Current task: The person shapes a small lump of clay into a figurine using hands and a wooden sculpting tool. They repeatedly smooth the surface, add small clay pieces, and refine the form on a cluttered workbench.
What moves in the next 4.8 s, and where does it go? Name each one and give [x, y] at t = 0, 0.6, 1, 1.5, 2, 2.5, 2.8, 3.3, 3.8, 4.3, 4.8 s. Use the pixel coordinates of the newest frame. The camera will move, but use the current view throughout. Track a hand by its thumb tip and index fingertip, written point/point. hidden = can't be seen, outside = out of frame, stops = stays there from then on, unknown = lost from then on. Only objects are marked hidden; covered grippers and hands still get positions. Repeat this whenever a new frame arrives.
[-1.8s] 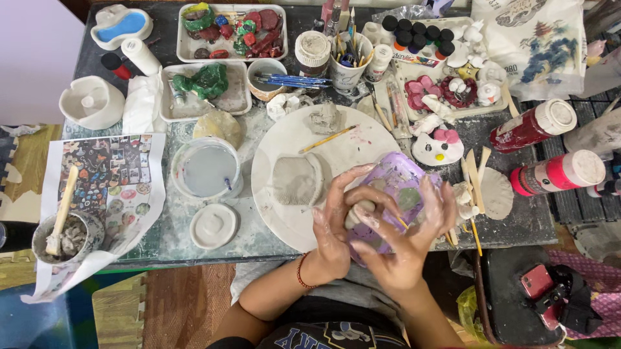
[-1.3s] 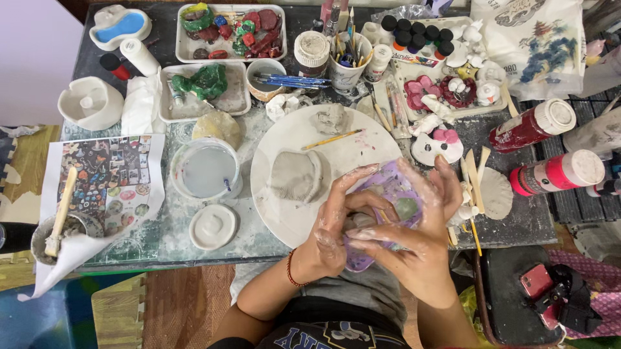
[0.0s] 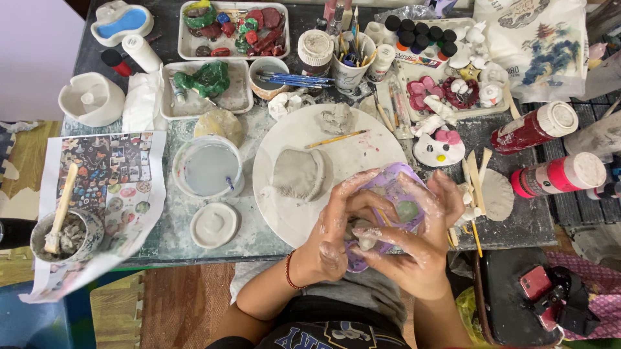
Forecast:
small gray clay figurine head with floppy ears: [363, 231] [378, 232] [374, 224] [371, 212] [373, 212] [375, 218] [375, 219] [377, 232] [379, 236] [374, 235] [410, 223]
left hand: [326, 251]/[370, 171] [337, 202]/[392, 170] [329, 187]/[378, 162] [325, 204]/[360, 161] [336, 226]/[356, 165] [335, 234]/[359, 171] [339, 240]/[357, 177] [340, 254]/[360, 183] [344, 237]/[365, 181] [346, 178]/[394, 170] [404, 241]/[420, 205]
right hand: [358, 249]/[370, 231] [370, 238]/[381, 215] [376, 252]/[384, 215] [376, 236]/[385, 210] [372, 225]/[381, 219] [380, 222]/[383, 217] [371, 229]/[379, 217] [375, 257]/[384, 225] [383, 229]/[382, 225] [357, 266]/[379, 217] [393, 233]/[432, 211]

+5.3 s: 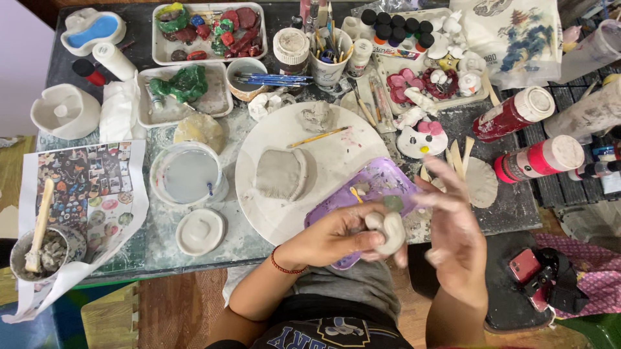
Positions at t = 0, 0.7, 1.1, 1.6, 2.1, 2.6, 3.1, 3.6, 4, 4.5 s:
small gray clay figurine head with floppy ears: [387, 233] [377, 242] [372, 238] [374, 233] [373, 234] [373, 236] [368, 233] [366, 229] [362, 233] [370, 231]
left hand: [379, 239]/[399, 233] [368, 222]/[397, 234] [361, 206]/[393, 233] [368, 205]/[393, 224] [370, 203]/[386, 238] [372, 207]/[385, 241] [368, 202]/[380, 239] [368, 201]/[380, 236] [370, 207]/[375, 246] [366, 205]/[380, 234]
right hand: [425, 248]/[415, 196] [388, 242]/[395, 229] [374, 288]/[373, 247] [379, 291]/[380, 233] [395, 287]/[392, 220] [394, 314]/[381, 238] [388, 307]/[378, 232] [398, 295]/[388, 215] [396, 296]/[387, 220] [407, 274]/[394, 212]

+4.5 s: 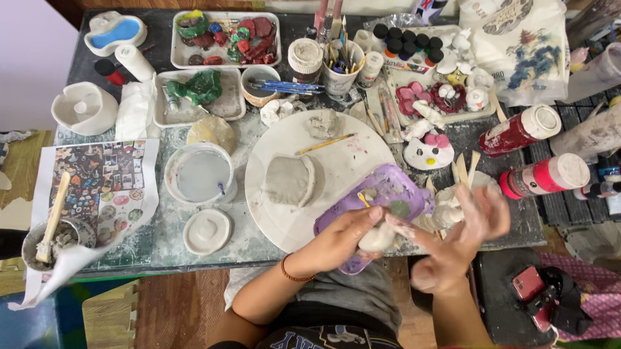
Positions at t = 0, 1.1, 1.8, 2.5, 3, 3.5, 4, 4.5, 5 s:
small gray clay figurine head with floppy ears: [377, 237] [385, 246] [387, 253] [381, 252] [377, 225] [394, 211] [395, 216] [388, 214] [385, 223]
left hand: [374, 211]/[387, 241] [393, 216]/[395, 262] [392, 225]/[386, 262] [379, 222]/[394, 249] [373, 219]/[377, 220] [396, 236]/[389, 186] [388, 227]/[391, 196] [374, 214]/[376, 196] [375, 226]/[376, 209]
right hand: [414, 281]/[403, 219] [417, 257]/[401, 218] [393, 264]/[394, 247] [407, 298]/[395, 245] [426, 261]/[412, 248] [395, 216]/[405, 194] [391, 223]/[398, 236] [386, 228]/[404, 222] [396, 240]/[417, 230]

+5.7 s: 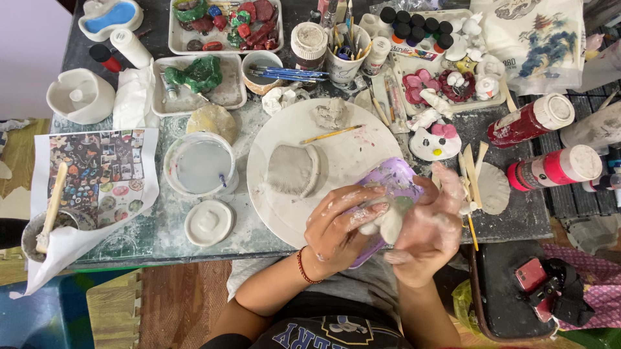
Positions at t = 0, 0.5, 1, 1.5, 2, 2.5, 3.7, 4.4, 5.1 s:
small gray clay figurine head with floppy ears: [385, 222] [382, 218] [379, 214] [396, 230] [392, 247] [391, 240] [372, 221] [377, 227] [404, 209]
left hand: [378, 219]/[376, 204] [386, 221]/[373, 202] [387, 215]/[381, 196] [392, 235]/[395, 216] [380, 258]/[394, 233] [385, 256]/[399, 233] [386, 220]/[386, 197] [393, 227]/[379, 203] [392, 237]/[392, 190]
right hand: [384, 253]/[426, 212] [379, 261]/[445, 206] [367, 246]/[400, 213] [373, 252]/[393, 222] [372, 259]/[392, 240] [372, 263]/[379, 250] [373, 246]/[395, 208] [373, 240]/[392, 249] [423, 228]/[429, 214]

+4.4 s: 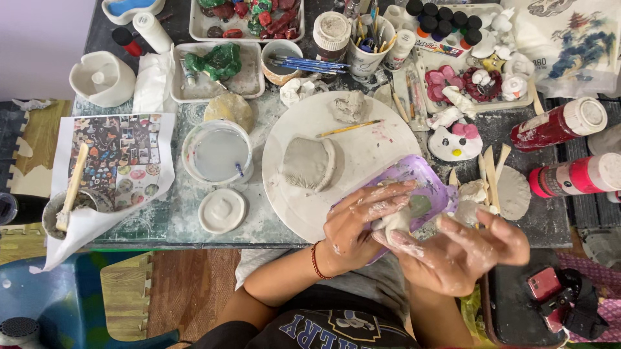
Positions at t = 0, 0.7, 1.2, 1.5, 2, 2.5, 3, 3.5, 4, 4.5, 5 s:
small gray clay figurine head with floppy ears: [393, 224] [424, 207] [416, 223] [416, 226] [416, 237] [416, 237] [413, 228] [399, 220] [398, 227] [413, 231] [418, 240]
left hand: [409, 225]/[398, 199] [409, 235]/[413, 188] [397, 234]/[405, 186] [397, 234]/[409, 205] [396, 240]/[412, 215] [395, 241]/[403, 213] [395, 236]/[401, 197] [393, 226]/[402, 173] [393, 229]/[402, 170] [398, 235]/[418, 178] [393, 251]/[380, 198]
right hand: [388, 237]/[407, 247] [442, 228]/[449, 214] [437, 246]/[443, 236] [433, 245]/[437, 240] [423, 265]/[439, 248] [442, 268]/[451, 259] [424, 258]/[456, 228] [407, 246]/[419, 226] [404, 255]/[415, 240] [453, 280]/[475, 228] [421, 262]/[437, 234]

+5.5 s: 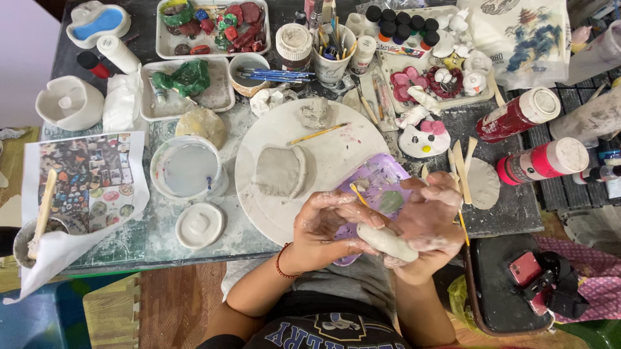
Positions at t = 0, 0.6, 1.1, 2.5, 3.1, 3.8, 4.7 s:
small gray clay figurine head with floppy ears: [387, 242] [381, 220] [360, 214] [360, 212] [358, 219] [391, 214] [394, 233]
left hand: [366, 254]/[351, 202] [366, 223]/[363, 175] [345, 177]/[404, 186] [341, 177]/[397, 185] [348, 187]/[399, 171] [392, 235]/[401, 196] [389, 246]/[400, 224]
right hand: [384, 263]/[416, 242] [379, 275]/[441, 214] [411, 250]/[408, 202] [355, 293]/[350, 242] [366, 247]/[390, 196] [392, 223]/[416, 205] [404, 252]/[421, 243]

